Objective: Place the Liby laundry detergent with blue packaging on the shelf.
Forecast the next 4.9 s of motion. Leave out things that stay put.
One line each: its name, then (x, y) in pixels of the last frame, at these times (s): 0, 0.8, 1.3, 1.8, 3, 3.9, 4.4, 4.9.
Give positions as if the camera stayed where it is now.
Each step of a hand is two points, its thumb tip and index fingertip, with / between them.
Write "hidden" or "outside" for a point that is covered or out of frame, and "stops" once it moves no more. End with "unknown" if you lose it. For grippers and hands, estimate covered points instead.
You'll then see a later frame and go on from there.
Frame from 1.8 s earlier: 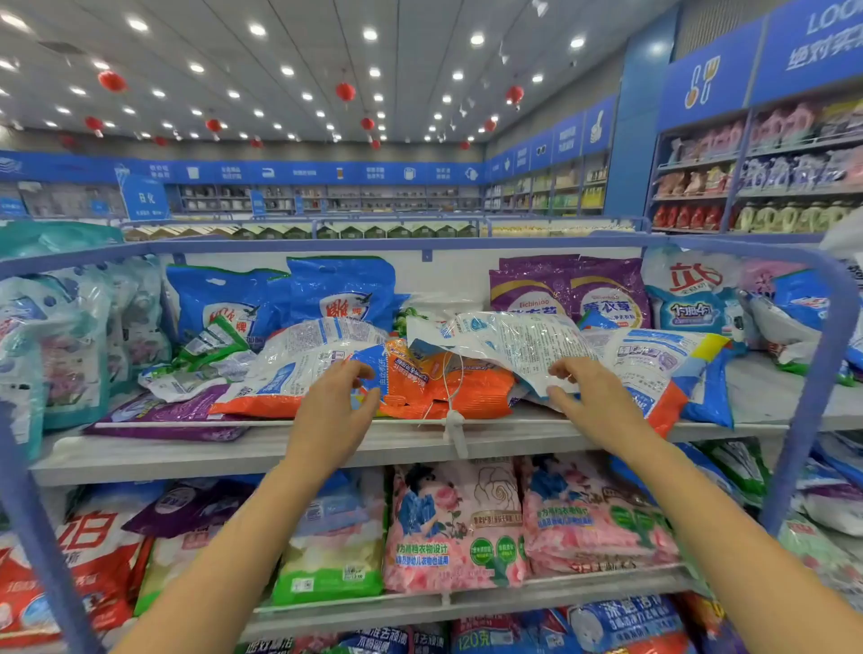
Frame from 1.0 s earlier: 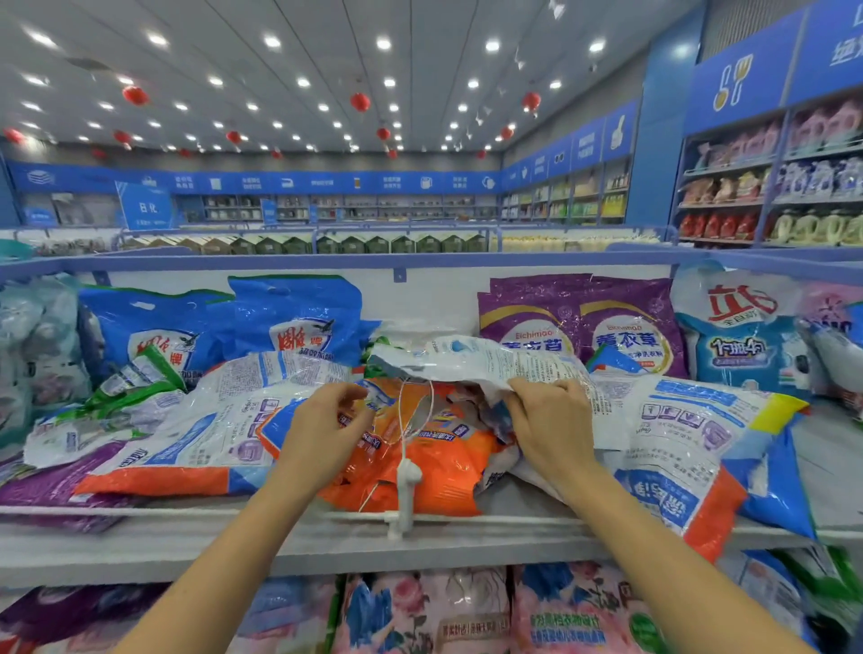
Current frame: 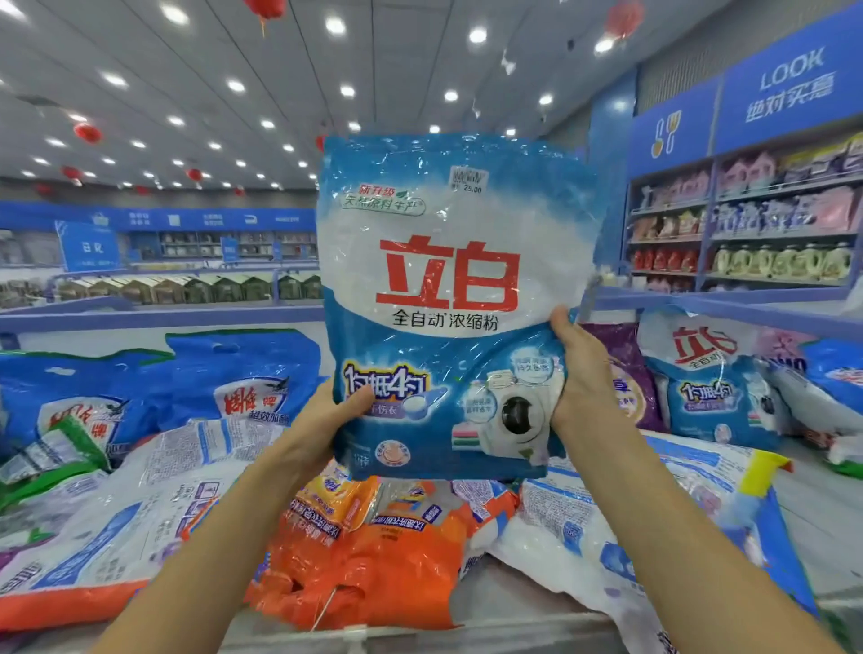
blue and white Liby detergent bag: (456, 307) (390, 377) (391, 366) (499, 325) outside outside (808, 402) (763, 402)
left hand: (382, 406)/(390, 379) (359, 425)/(352, 421) (335, 425)/(346, 414) (442, 379)/(442, 375) outside (802, 410)/(802, 394) unknown
right hand: (541, 306)/(529, 316) (483, 402)/(457, 416) (512, 402)/(482, 447) (638, 377)/(598, 387) outside outside outside/(858, 404) (820, 402)/(823, 404)

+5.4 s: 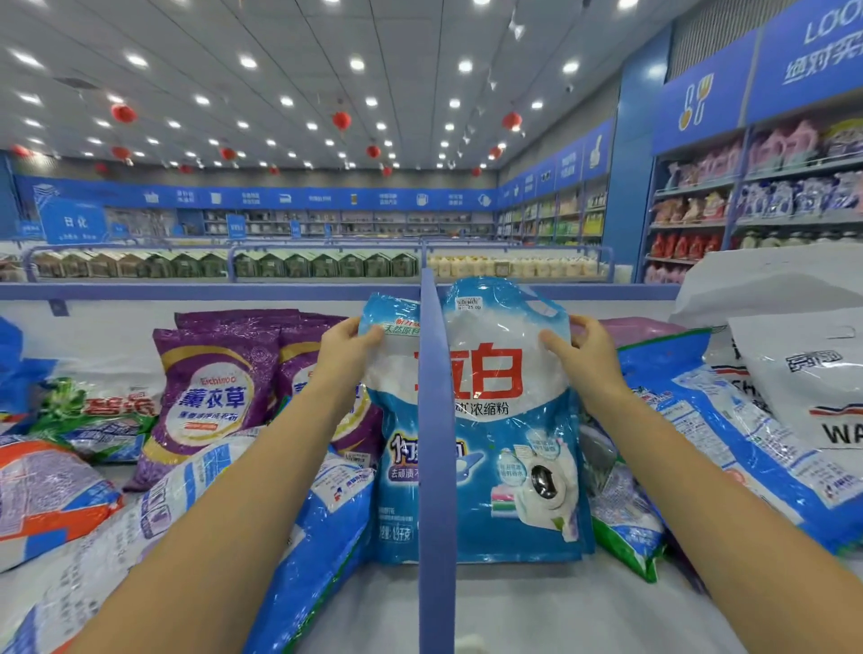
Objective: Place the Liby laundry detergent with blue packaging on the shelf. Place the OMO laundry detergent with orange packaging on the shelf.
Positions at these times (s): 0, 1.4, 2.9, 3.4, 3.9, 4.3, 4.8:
blue and white Liby detergent bag: (475, 425) (483, 418) (449, 420) stops
orange OMO detergent bag: (128, 546) (128, 546) (162, 575) (102, 449) (124, 385) (139, 476) (96, 469)
left hand: (381, 330)/(385, 326) (431, 472)/(395, 417) (119, 499)/(161, 505) outside/(22, 404) (8, 404)/(29, 386) (39, 454)/(34, 457) (26, 458)/(8, 450)
right hand: (540, 329)/(557, 319) (508, 490)/(516, 419) outside/(137, 564) (155, 342)/(197, 413) (221, 344)/(201, 369) (234, 400)/(235, 402) (203, 352)/(183, 358)

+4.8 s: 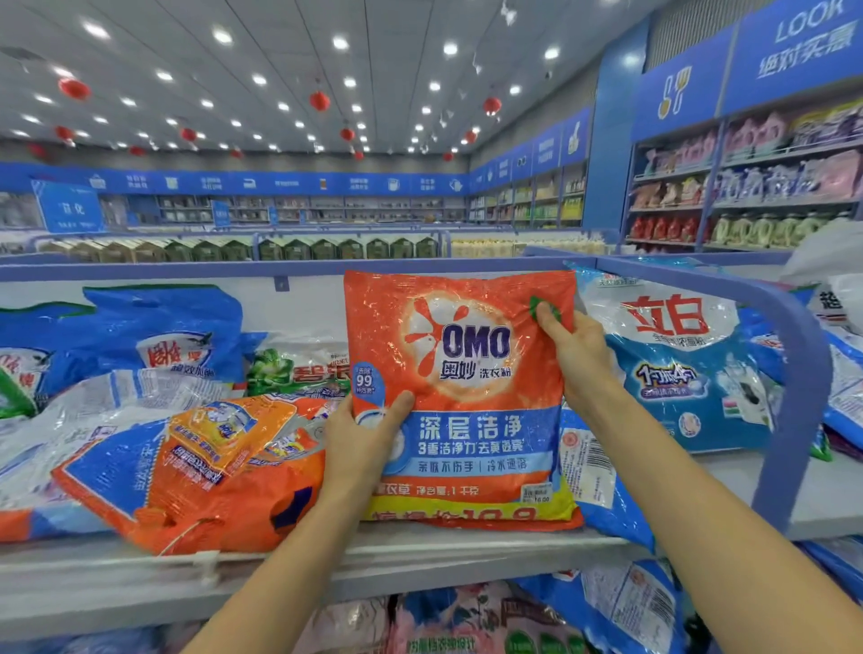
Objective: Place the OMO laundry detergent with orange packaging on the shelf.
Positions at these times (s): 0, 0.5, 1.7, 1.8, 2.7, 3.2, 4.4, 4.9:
orange OMO detergent bag: (461, 399) (469, 400) outside outside hidden hidden outside outside
left hand: (409, 393)/(391, 388) (410, 392)/(397, 386) outside outside unknown
right hand: (534, 305)/(527, 309) (517, 426)/(522, 393) (132, 450)/(118, 448) outside unknown

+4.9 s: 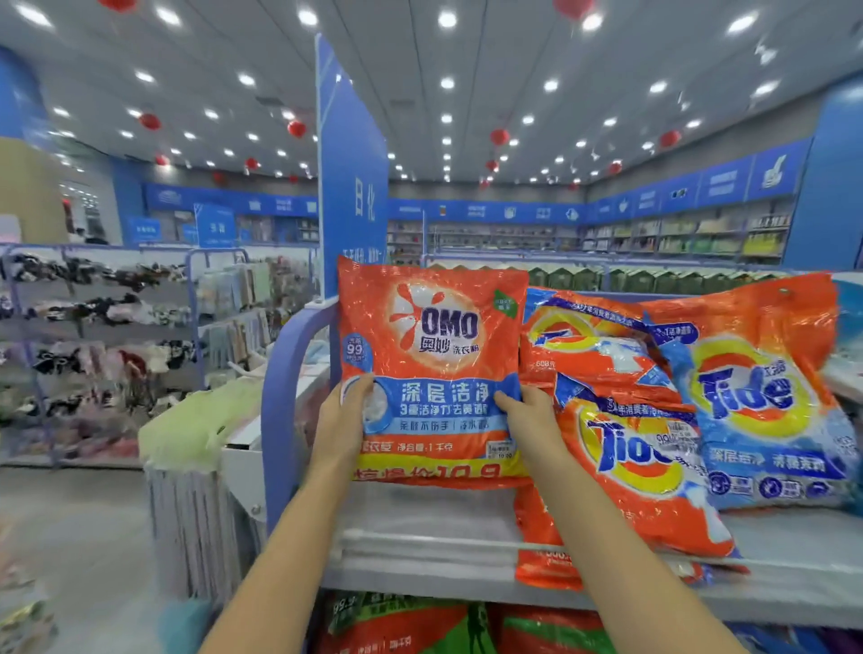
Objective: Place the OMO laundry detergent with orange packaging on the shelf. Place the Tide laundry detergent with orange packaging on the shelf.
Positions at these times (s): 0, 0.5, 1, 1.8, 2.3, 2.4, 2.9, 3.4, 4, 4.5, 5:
orange OMO detergent bag: (431, 375) (428, 402) (423, 402) (423, 376) stops
left hand: (371, 375)/(381, 381) (357, 377)/(362, 397) (391, 402)/(347, 384) (509, 417)/(476, 368) outside outside outside outside outside outside outside
right hand: (497, 395)/(492, 407) (506, 398)/(502, 403) (460, 400)/(490, 356) (565, 475)/(567, 428) unknown

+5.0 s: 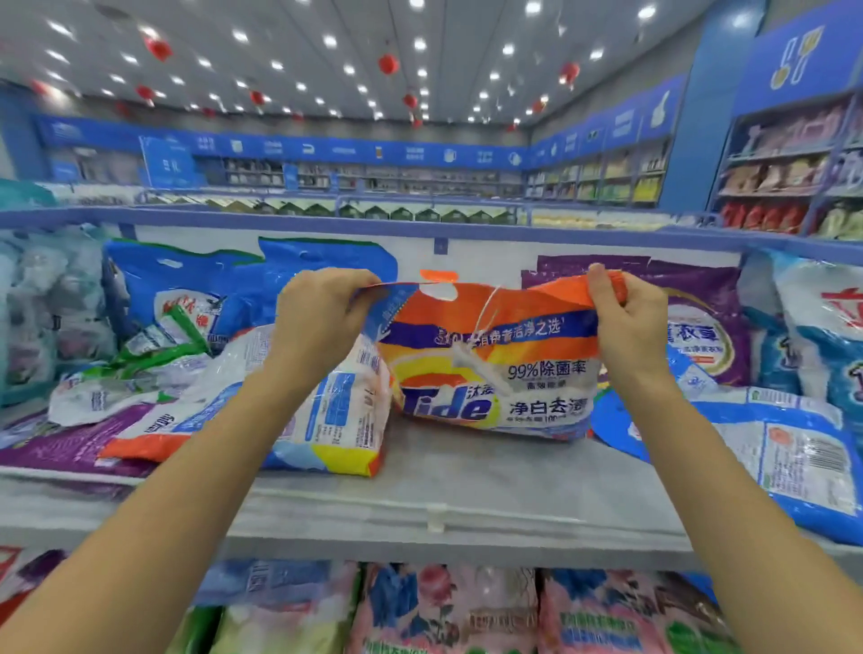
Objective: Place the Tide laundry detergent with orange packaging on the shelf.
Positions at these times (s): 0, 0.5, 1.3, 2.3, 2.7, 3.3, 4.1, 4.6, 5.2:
orange Tide detergent bag: (485, 357) (516, 381) (521, 373) (398, 301) outside hidden outside outside outside
left hand: (382, 281)/(378, 284) (423, 298)/(416, 334) (487, 427)/(463, 387) (292, 383)/(286, 348) unknown
right hand: (592, 262)/(601, 312) (600, 259)/(605, 282) (581, 383)/(578, 363) (540, 399)/(470, 356) outside unknown

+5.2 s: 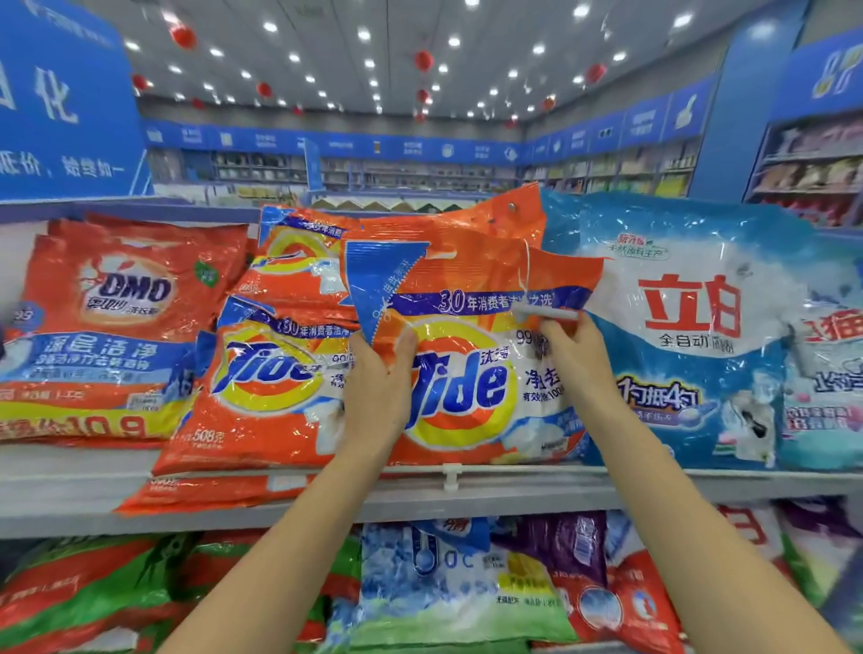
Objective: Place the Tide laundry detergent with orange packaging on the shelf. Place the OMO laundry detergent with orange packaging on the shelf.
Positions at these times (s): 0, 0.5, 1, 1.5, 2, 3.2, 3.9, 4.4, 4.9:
orange Tide detergent bag: (465, 353) (474, 353) (479, 349) (476, 351) (469, 353) (581, 382) hidden hidden hidden
left hand: (410, 324)/(368, 316) (411, 321)/(363, 314) (361, 285)/(368, 310) (349, 238)/(354, 269) (473, 324)/(449, 306) (803, 473)/(771, 447) outside outside outside
right hand: (539, 314)/(539, 305) (552, 277)/(539, 277) (574, 229)/(576, 244) (544, 230)/(549, 245) (535, 223)/(550, 228) outside outside outside outside

